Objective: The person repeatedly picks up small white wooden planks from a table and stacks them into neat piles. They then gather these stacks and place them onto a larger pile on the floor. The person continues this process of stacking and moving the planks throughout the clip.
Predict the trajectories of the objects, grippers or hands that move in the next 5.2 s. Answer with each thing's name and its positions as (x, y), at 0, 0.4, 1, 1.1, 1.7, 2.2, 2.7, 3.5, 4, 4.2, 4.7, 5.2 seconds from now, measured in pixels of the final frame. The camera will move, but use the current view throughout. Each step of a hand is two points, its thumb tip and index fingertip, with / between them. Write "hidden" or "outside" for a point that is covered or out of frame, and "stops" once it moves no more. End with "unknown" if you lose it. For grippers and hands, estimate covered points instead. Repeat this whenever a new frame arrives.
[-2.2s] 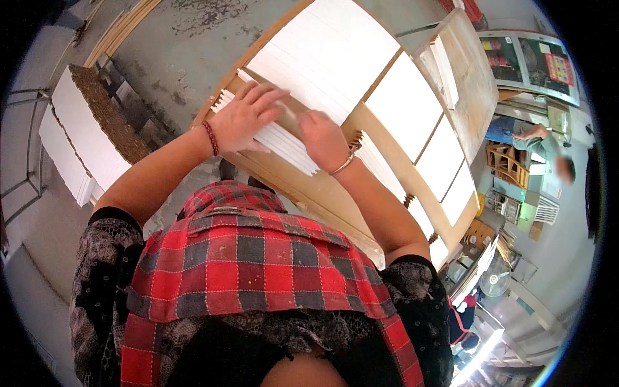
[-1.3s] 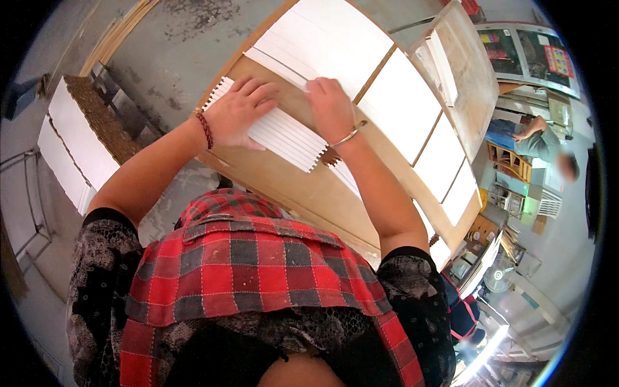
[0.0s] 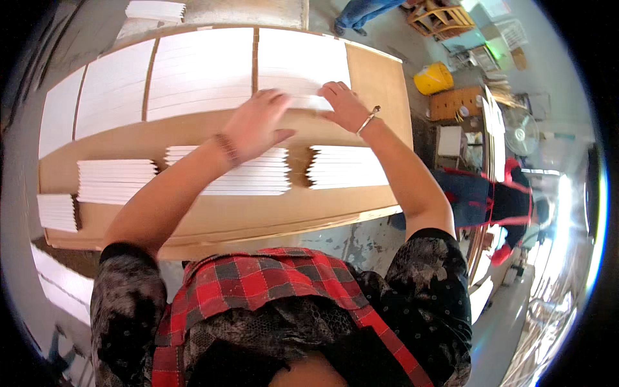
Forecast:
stack of white planks: hidden (307, 125) (309, 111) (312, 106) (313, 92) (316, 87) (317, 87) (324, 98) (281, 100) (318, 101) (328, 104) (320, 87)
left hand: (290, 131)/(290, 100) (301, 136)/(304, 120) (304, 128)/(303, 104) (308, 115)/(307, 89) (308, 109)/(301, 79) (313, 98)/(302, 63) (307, 110)/(300, 74) (322, 125)/(314, 82) (336, 103)/(325, 77) (324, 127)/(318, 87) (325, 125)/(320, 81) (202, 110)/(192, 103)
right hand: (320, 112)/(322, 93) (320, 100)/(318, 92) (318, 82)/(316, 76) (316, 85)/(314, 80) (315, 67)/(314, 59) (314, 72)/(317, 70) (309, 57)/(306, 44) (311, 61)/(315, 66) (163, 18)/(167, 14) (193, 14)/(192, 6) (347, 89)/(346, 93) (233, 110)/(232, 97)

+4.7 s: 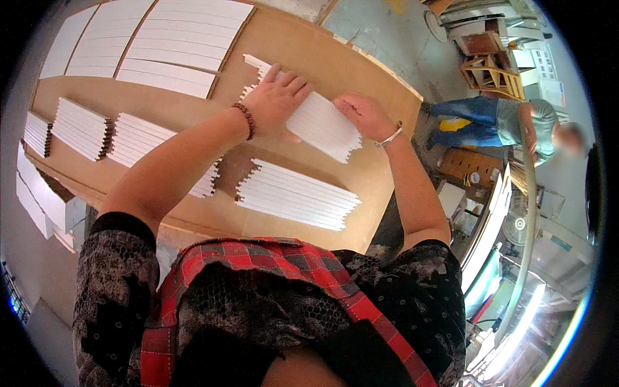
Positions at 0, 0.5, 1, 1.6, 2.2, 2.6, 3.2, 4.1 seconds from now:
stack of white planks: (305, 114) (225, 75) stops
stack of white planks: hidden hidden (108, 94) (120, 68) (122, 57) (135, 46) (143, 31) (146, 44)
left hand: (296, 135)/(310, 85) (171, 79)/(164, 69) (169, 100)/(170, 93) (174, 86)/(173, 62) (181, 78)/(182, 50) (184, 75)/(190, 37) (190, 62)/(194, 23) (200, 81)/(210, 34)
right hand: (339, 105)/(339, 108) (196, 88)/(200, 75) (189, 85)/(185, 70) (197, 72)/(200, 60) (209, 58)/(213, 52) (219, 28)/(219, 16) (234, 23)/(239, 15) outside

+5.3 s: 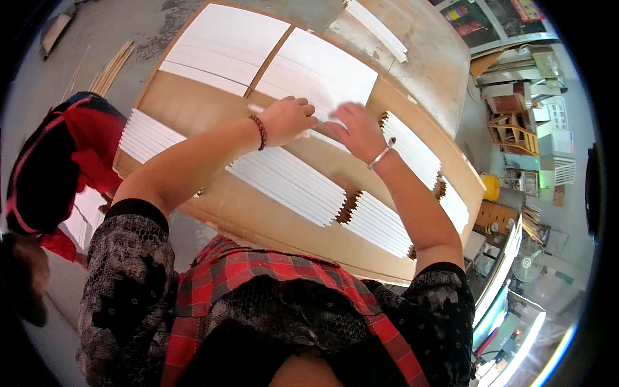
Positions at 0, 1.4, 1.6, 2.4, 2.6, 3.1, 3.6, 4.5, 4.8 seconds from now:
stack of white planks: (300, 128) (323, 99) (325, 94) (329, 87) (330, 94) (333, 98) (331, 98) (282, 66) (282, 66)
stack of white planks: hidden hidden hidden hidden hidden hidden hidden (204, 66) (210, 82)
left hand: (302, 140)/(303, 127) (316, 112)/(317, 80) (316, 111)/(322, 75) (311, 107)/(328, 65) (311, 112)/(334, 71) (311, 121)/(325, 81) (313, 119)/(331, 76) (208, 96)/(213, 70) (210, 93)/(212, 77)
right hand: (331, 126)/(332, 118) (343, 103)/(343, 91) (346, 83)/(349, 78) (353, 69)/(357, 68) (352, 99)/(354, 99) (382, 41)/(394, 38) (379, 61)/(379, 62) (239, 82)/(238, 74) (239, 95)/(243, 86)

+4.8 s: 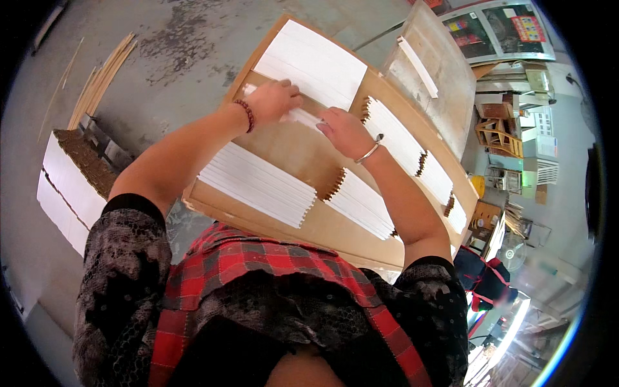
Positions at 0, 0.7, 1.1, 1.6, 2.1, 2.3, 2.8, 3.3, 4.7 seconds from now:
stack of white planks: (361, 203) (361, 203) (361, 203) (361, 203) (361, 203) (361, 203) (361, 203) (361, 203) (343, 189)
stack of white planks: (290, 109) (295, 106) (298, 98) (302, 92) (300, 89) (300, 88) (295, 86) (280, 107) (263, 65)
left hand: (292, 122)/(295, 106) (297, 108)/(300, 83) (291, 109)/(298, 81) (303, 89)/(307, 58) (297, 99)/(305, 63) (297, 97)/(307, 60) (299, 89)/(316, 51) (284, 112)/(303, 72) (255, 89)/(273, 48)
right hand: (321, 128)/(323, 119) (315, 99)/(315, 88) (328, 76)/(327, 71) (324, 82)/(320, 71) (328, 63)/(332, 60) (330, 63)/(334, 58) (335, 69)/(335, 71) (422, 79)/(426, 77) (344, 217)/(358, 183)

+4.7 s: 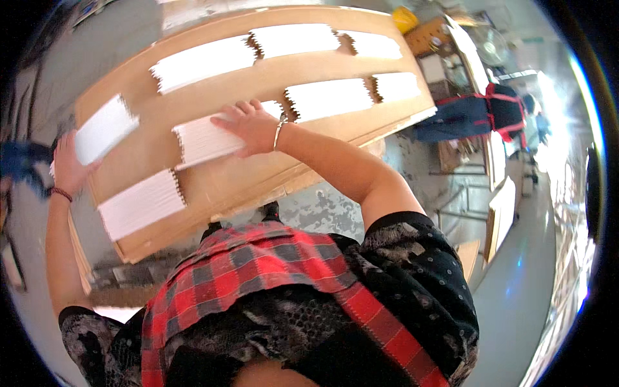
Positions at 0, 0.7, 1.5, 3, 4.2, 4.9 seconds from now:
stack of white planks: (141, 204) (141, 204) (143, 185) hidden hidden hidden
stack of white planks: (222, 134) (245, 132) (258, 139) hidden hidden hidden
stack of white planks: (372, 45) (372, 45) (372, 45) (357, 51) hidden hidden
stack of white planks: (295, 40) (295, 40) (295, 40) (295, 40) (295, 40) (256, 149)
stack of white planks: (97, 135) (231, 138) (240, 146) hidden hidden hidden
large bundle of white planks: hidden hidden hidden (217, 153) (206, 187) (194, 204)
left hand: (93, 158)/(75, 130) (236, 136)/(249, 142) (142, 216)/(117, 179) (365, 66)/(354, 39) (171, 198)/(182, 191) (134, 282)/(140, 268)
right hand: (242, 153)/(216, 119) (248, 135)/(242, 144) (334, 116)/(320, 76) (385, 114)/(374, 83) (228, 182)/(232, 173) (248, 149)/(249, 149)

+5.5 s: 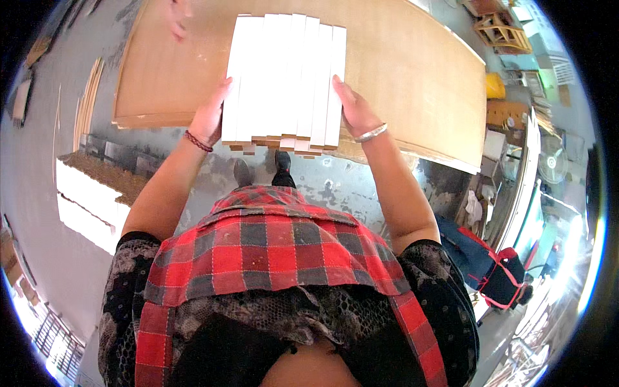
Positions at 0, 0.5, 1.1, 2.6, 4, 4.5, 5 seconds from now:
large bundle of white planks: (284, 84) (274, 88) (268, 134) (109, 349) (219, 244) (215, 241) (191, 237)
left hand: (230, 79)/(243, 72) (214, 83)/(249, 78) (214, 164)/(222, 129) (119, 377)/(119, 355) (186, 254)/(192, 241) (170, 274)/(184, 263) (157, 262)/(169, 248)
right hand: (333, 81)/(325, 83) (339, 95)/(321, 84) (316, 171)/(296, 157) (106, 358)/(98, 334) (250, 260)/(244, 250) (236, 260)/(233, 253) (214, 256)/(222, 247)

